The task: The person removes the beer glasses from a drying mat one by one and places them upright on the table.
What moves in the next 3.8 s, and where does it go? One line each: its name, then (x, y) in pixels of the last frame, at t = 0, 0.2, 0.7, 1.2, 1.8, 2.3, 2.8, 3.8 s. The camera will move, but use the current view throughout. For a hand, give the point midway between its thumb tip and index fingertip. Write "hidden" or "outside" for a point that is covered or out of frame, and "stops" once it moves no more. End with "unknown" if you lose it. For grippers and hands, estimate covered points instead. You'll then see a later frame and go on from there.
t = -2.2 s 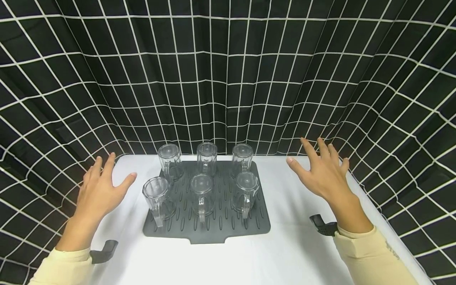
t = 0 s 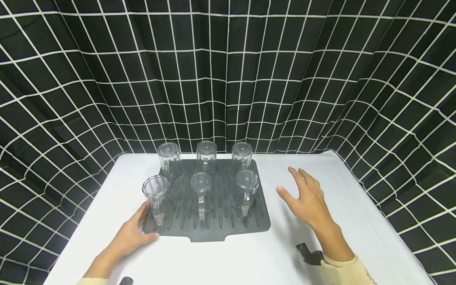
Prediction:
right hand: (289, 177) (287, 180) (284, 185) (275, 193) (262, 198) (256, 200) (250, 199) (249, 203)

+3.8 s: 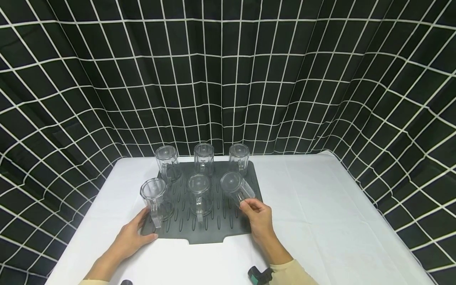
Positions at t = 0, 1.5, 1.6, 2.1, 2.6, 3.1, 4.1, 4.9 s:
clear glass beer mug: (238, 188) (253, 186) (253, 186) (254, 187) (252, 188) (246, 191) (243, 193) (236, 184)
left hand: (157, 220) (136, 219) (133, 216) (154, 191) (186, 184) (219, 189) (229, 194) (223, 194)
right hand: (246, 203) (252, 211) (252, 211) (252, 215) (251, 219) (245, 222) (242, 227) (268, 200)

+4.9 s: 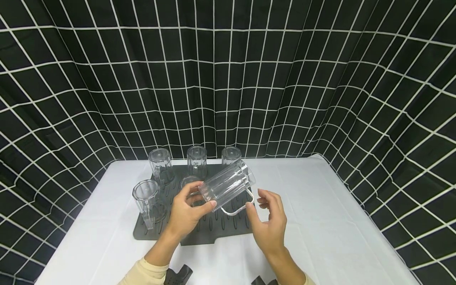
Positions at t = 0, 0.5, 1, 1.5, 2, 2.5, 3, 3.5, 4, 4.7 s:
clear glass beer mug: (227, 184) (228, 185) (226, 189) (223, 192) (224, 192) (230, 194) (239, 192) (251, 189) (267, 178) (274, 166)
left hand: (214, 194) (216, 196) (220, 200) (220, 203) (223, 203) (223, 206) (218, 209) (193, 214) (134, 213) (134, 222)
right hand: (256, 199) (252, 201) (250, 201) (245, 207) (245, 210) (249, 211) (256, 208) (266, 204) (281, 192) (287, 177)

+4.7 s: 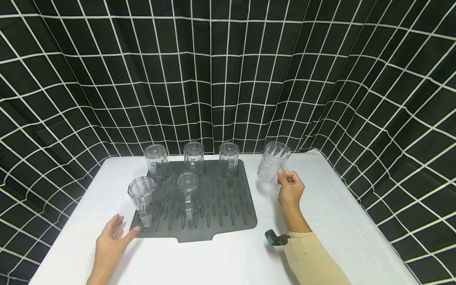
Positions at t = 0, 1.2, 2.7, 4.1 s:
left hand: (130, 220) (140, 224) stops
right hand: (285, 174) (277, 170) (273, 173) (311, 171)

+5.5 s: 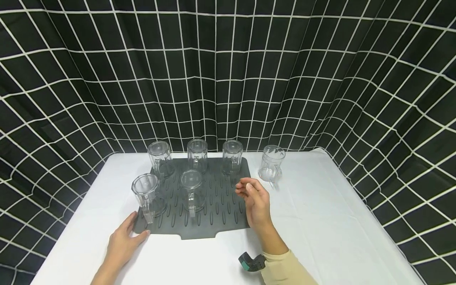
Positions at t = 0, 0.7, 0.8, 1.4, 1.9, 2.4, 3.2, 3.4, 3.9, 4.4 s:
clear glass beer mug: (193, 191) (193, 191) (193, 191) (193, 191) (193, 191) (193, 190) (195, 186) (195, 187) (210, 185) (224, 182)
right hand: (248, 183) (222, 193) (218, 194) (202, 201) (197, 201) (193, 201) (195, 204) (197, 206) (205, 206) (218, 206)

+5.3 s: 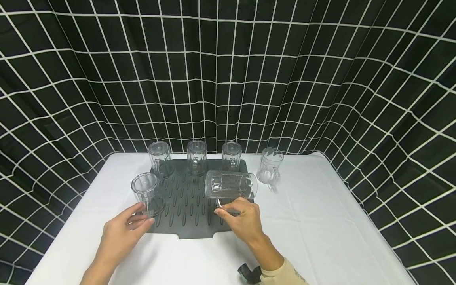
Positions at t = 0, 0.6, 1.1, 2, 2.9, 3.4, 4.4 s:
clear glass beer mug: (231, 185) (228, 188) (227, 189) (223, 189) stops
left hand: (152, 211) (202, 184) (213, 184) (210, 190) (209, 188) (209, 191) (213, 197)
right hand: (223, 212) (221, 215) (221, 217) (231, 209) (238, 202) (236, 205) (244, 205)

